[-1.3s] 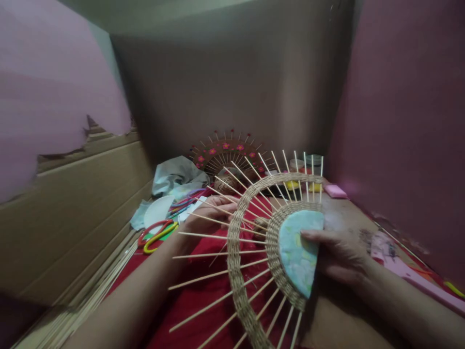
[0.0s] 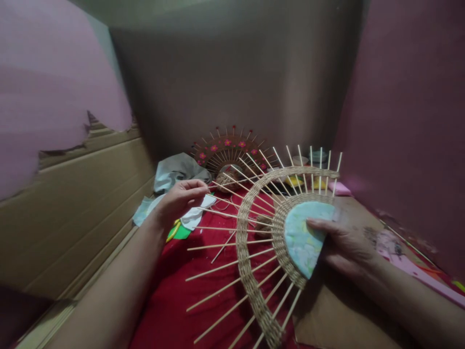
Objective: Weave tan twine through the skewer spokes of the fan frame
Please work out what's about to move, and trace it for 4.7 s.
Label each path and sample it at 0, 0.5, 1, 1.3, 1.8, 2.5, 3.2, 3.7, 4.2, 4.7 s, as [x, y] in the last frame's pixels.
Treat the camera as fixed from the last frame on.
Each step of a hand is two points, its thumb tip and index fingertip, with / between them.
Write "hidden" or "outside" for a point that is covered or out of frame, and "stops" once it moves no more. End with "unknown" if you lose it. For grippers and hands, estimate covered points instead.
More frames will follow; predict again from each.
woven skewer fan frame with light blue center: [278, 229] [279, 225] [280, 224] [281, 221] [282, 217] [282, 210] [284, 210] [284, 209] [283, 212] [278, 217]
tan twine strand: [224, 198] [226, 200] [234, 219] [233, 215] [228, 208] [227, 208] [235, 223] [236, 216] [237, 216] hidden
left hand: [208, 191]/[206, 194] [208, 193]/[214, 181] [237, 222]/[238, 226] [229, 219]/[229, 221] [212, 197]/[218, 203] [211, 199]/[217, 197] [240, 228]/[245, 232] [233, 219]/[243, 208] [245, 211]/[251, 203] [242, 215]/[243, 204]
right hand: [305, 222]/[304, 212] [306, 218]/[307, 211] [308, 219]/[309, 210] [309, 219]/[312, 209] [311, 218]/[312, 205] [311, 212]/[312, 202] [314, 212]/[311, 200] [313, 212]/[310, 201] [312, 214]/[312, 202] [316, 237]/[298, 217]

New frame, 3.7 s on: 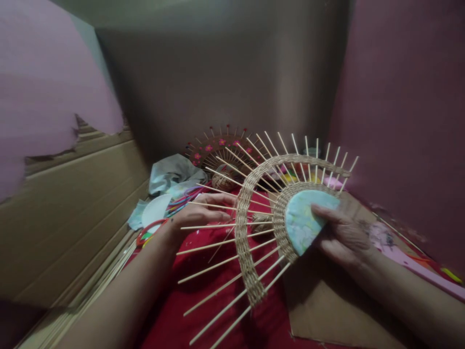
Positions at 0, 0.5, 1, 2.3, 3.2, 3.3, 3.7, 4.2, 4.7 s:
woven skewer fan frame with light blue center: [280, 207] [279, 209] [274, 214] [272, 215] [275, 215] [276, 214] [280, 208] [286, 202] [282, 198]
left hand: [230, 218]/[239, 207] [242, 210]/[247, 202] [238, 214]/[239, 203] unknown
right hand: [308, 208]/[306, 197] [308, 210]/[308, 198] [312, 232]/[294, 213] [302, 236]/[291, 224] [305, 241]/[285, 223] [304, 241]/[285, 228] [306, 233]/[290, 222] [307, 225]/[296, 212] [301, 220]/[296, 214]

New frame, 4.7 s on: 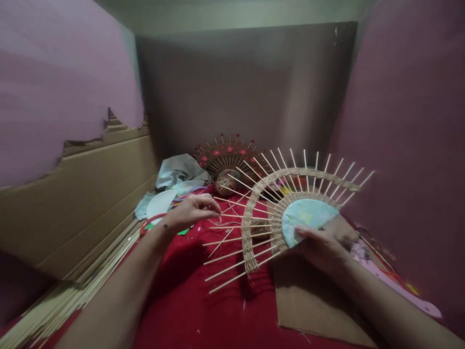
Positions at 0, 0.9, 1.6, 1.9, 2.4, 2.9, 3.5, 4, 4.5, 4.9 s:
woven skewer fan frame with light blue center: [280, 207] [252, 193] [254, 201] [258, 201] [260, 199] [263, 195] [254, 201] [256, 201] [257, 201] [258, 197]
tan twine strand: [230, 213] [201, 217] [209, 225] [208, 225] [204, 225] [201, 224] [207, 238] [208, 239] [210, 233] [208, 230]
left hand: [219, 215]/[221, 215] [183, 199]/[187, 208] [205, 224]/[206, 226] [203, 221]/[208, 220] [198, 217]/[200, 219] [197, 211]/[203, 201] [210, 246]/[213, 250] [206, 246]/[212, 248] [208, 237]/[214, 232] [206, 227]/[211, 226]
right hand: [294, 228]/[290, 222] [265, 212]/[260, 200] [262, 219]/[269, 204] [264, 217]/[273, 202] [264, 216]/[269, 204] [265, 210]/[272, 200] [259, 219]/[265, 206] [261, 219]/[268, 205] [261, 218]/[268, 206] [262, 214]/[268, 202]

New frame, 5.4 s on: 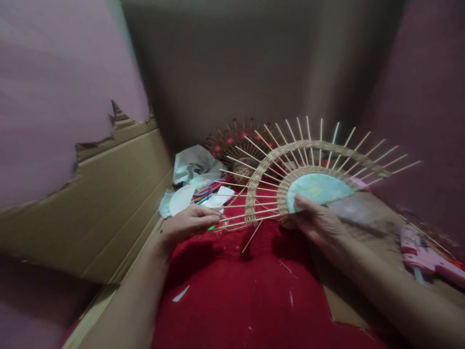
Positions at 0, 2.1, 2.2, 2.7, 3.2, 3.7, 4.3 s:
woven skewer fan frame with light blue center: [288, 180] [283, 185] [283, 185] [288, 188] [294, 185] [297, 181] [298, 182]
tan twine strand: [230, 228] hidden [233, 236] [236, 243] [241, 237] [243, 228] [236, 221]
right hand: [294, 196]/[297, 192] [290, 201]/[296, 194] [290, 201]/[295, 194] [284, 210]/[278, 206] [283, 207]/[283, 204] stops

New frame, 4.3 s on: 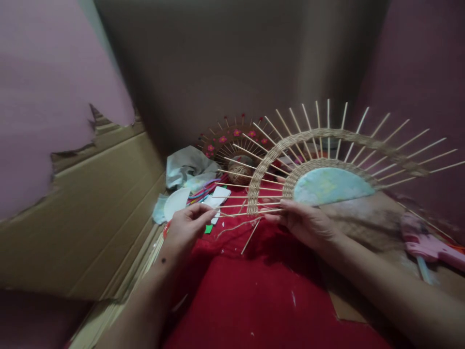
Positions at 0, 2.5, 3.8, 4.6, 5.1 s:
woven skewer fan frame with light blue center: [294, 176] [283, 202] stops
tan twine strand: [232, 222] [236, 270] [231, 268] [230, 241] [240, 241]
left hand: [217, 211]/[214, 217] [246, 233]/[245, 237] [239, 237]/[233, 245] [211, 235]/[214, 240] [244, 227]/[243, 235]
right hand: [281, 203]/[277, 201] [257, 243]/[251, 241] [259, 244]/[260, 244] [260, 247]/[256, 247] [262, 251]/[249, 256]

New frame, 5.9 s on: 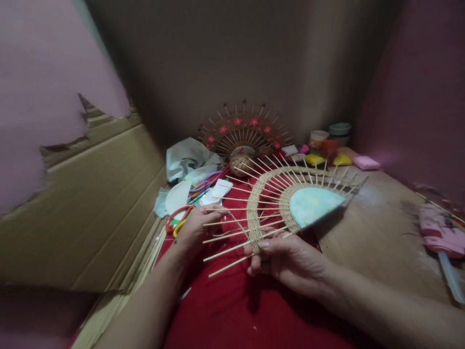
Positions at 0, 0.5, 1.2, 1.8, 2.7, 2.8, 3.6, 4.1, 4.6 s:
woven skewer fan frame with light blue center: [286, 196] [287, 197] [286, 197] [286, 197] [283, 204] [284, 205] [289, 204] [286, 205] [286, 206]
tan twine strand: [240, 225] [232, 225] [230, 231] [242, 219] [239, 214] [238, 215] [232, 217] [229, 224] [238, 218]
left hand: [229, 213]/[226, 214] [208, 211]/[205, 214] [221, 207]/[215, 209] [243, 198]/[238, 202] [232, 198]/[230, 200] [227, 201]/[228, 200] [212, 199]/[209, 199] [223, 197]/[222, 198] [234, 197]/[228, 201]
right hand: [263, 248]/[250, 251] [263, 248]/[251, 249] [263, 254]/[249, 259] [263, 254]/[252, 255] [259, 256]/[241, 247] [261, 259]/[241, 250] [265, 262]/[242, 252] [266, 273]/[242, 264] [268, 279]/[239, 270]

